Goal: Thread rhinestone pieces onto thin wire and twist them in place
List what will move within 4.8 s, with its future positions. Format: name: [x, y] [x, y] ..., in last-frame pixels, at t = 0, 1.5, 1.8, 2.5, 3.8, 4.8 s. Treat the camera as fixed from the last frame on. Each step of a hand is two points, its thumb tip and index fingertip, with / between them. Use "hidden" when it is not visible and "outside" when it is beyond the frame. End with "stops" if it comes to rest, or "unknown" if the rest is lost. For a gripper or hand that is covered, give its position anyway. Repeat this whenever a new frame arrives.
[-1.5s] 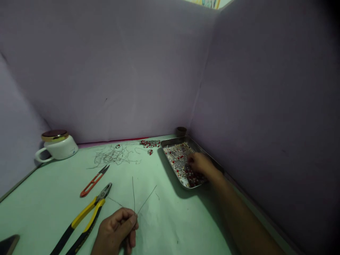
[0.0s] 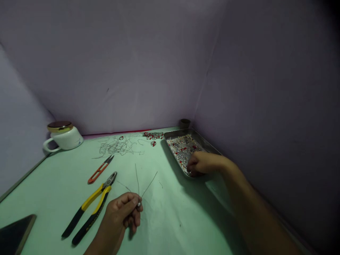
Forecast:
right hand: [194, 170]/[192, 174] [201, 156]/[199, 160] [193, 158]/[190, 160] [185, 174]/[182, 173] [185, 167]/[181, 166] [206, 169]/[202, 167]

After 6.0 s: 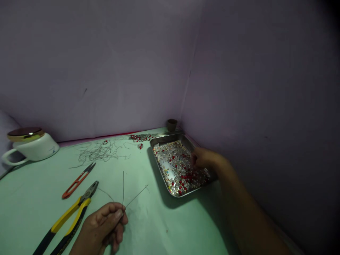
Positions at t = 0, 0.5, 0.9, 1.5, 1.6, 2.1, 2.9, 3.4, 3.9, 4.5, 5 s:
right hand: [198, 168]/[194, 166] [187, 172]/[185, 171] [186, 162]/[183, 161] [182, 166]/[179, 166] [180, 167]/[178, 167] [183, 165]/[180, 166] [185, 173]/[178, 172] [182, 169]/[180, 167] [184, 170]/[179, 170] [183, 173]/[182, 171] [164, 164]/[164, 163]

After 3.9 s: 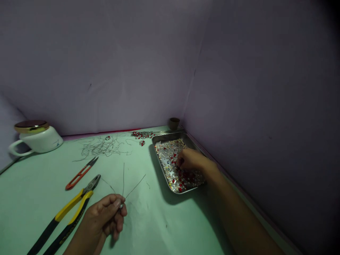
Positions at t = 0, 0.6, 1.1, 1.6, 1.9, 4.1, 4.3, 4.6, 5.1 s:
thin wire sprig with rhinestones: [123, 198] [123, 199] [121, 201] [110, 215] [108, 220] hidden [109, 224] [110, 219] [111, 220]
left hand: [125, 199]/[123, 207] [125, 199]/[123, 209] [123, 202]/[122, 208] [105, 218]/[106, 223] [108, 217]/[110, 221] unknown
right hand: [185, 168]/[180, 168] [184, 171]/[183, 168] [166, 160]/[166, 159] [132, 185]/[134, 177] [131, 188]/[130, 182] [170, 154]/[166, 156] [170, 155]/[167, 156] [172, 156]/[169, 156] [173, 156]/[171, 157]

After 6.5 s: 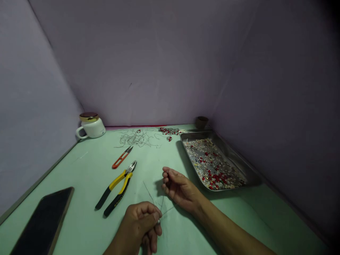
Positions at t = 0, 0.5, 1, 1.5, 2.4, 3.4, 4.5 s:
thin wire sprig with rhinestones: [160, 215] [160, 214] [160, 215] [160, 215] [157, 202] [156, 193] [154, 199]
left hand: [164, 212]/[160, 220] [163, 212]/[160, 220] [162, 213]/[160, 220] [162, 215]/[160, 221] [159, 203]/[158, 207] [152, 190]/[151, 191] [152, 194]/[150, 206]
right hand: [168, 173]/[165, 170] [168, 174]/[165, 170] [169, 175]/[165, 170] [169, 176]/[166, 170] [166, 177]/[163, 174] [156, 203]/[153, 190] [152, 208]/[153, 207]

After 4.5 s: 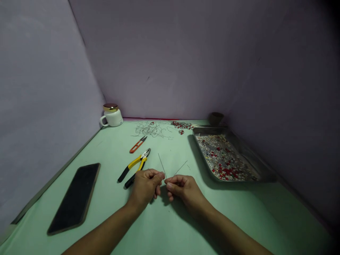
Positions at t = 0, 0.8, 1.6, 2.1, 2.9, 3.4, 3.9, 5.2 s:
thin wire sprig with rhinestones: [167, 178] [164, 182] [168, 178] [167, 178] [166, 179] [167, 178] [166, 187] [170, 177]
left hand: [165, 174]/[163, 183] [168, 173]/[164, 185] [160, 170]/[160, 173] [156, 165]/[153, 160] [162, 174]/[163, 181] [168, 177]/[162, 185] [163, 173]/[162, 178] [165, 178]/[169, 176]
right hand: [165, 184]/[166, 185] [164, 184]/[160, 190] [166, 181]/[167, 187] [165, 181]/[166, 187] [166, 181]/[165, 185] [171, 182]/[167, 186] [166, 189]/[165, 195] [169, 179]/[170, 186]

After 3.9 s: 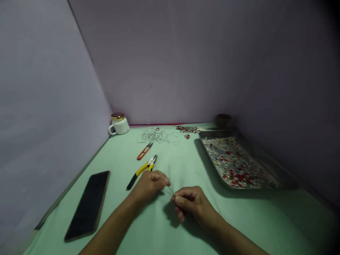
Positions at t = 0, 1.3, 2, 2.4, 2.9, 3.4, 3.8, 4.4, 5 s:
thin wire sprig with rhinestones: [173, 194] [176, 184] [177, 205] [179, 201] [175, 200] [174, 192] [174, 189] [180, 187] [183, 207]
left hand: [169, 180]/[168, 185] [171, 185]/[176, 183] [178, 205]/[178, 213] [172, 203]/[182, 200] [171, 197]/[176, 204] [173, 189]/[175, 197] [174, 184]/[175, 191] [158, 176]/[161, 173] [184, 207]/[183, 214]
right hand: [173, 197]/[172, 203] [176, 186]/[177, 193] [181, 214]/[178, 225] [181, 210]/[177, 217] [176, 207]/[174, 210] [172, 193]/[171, 200] [174, 189]/[171, 190] [184, 189]/[183, 191] [179, 197]/[178, 197]

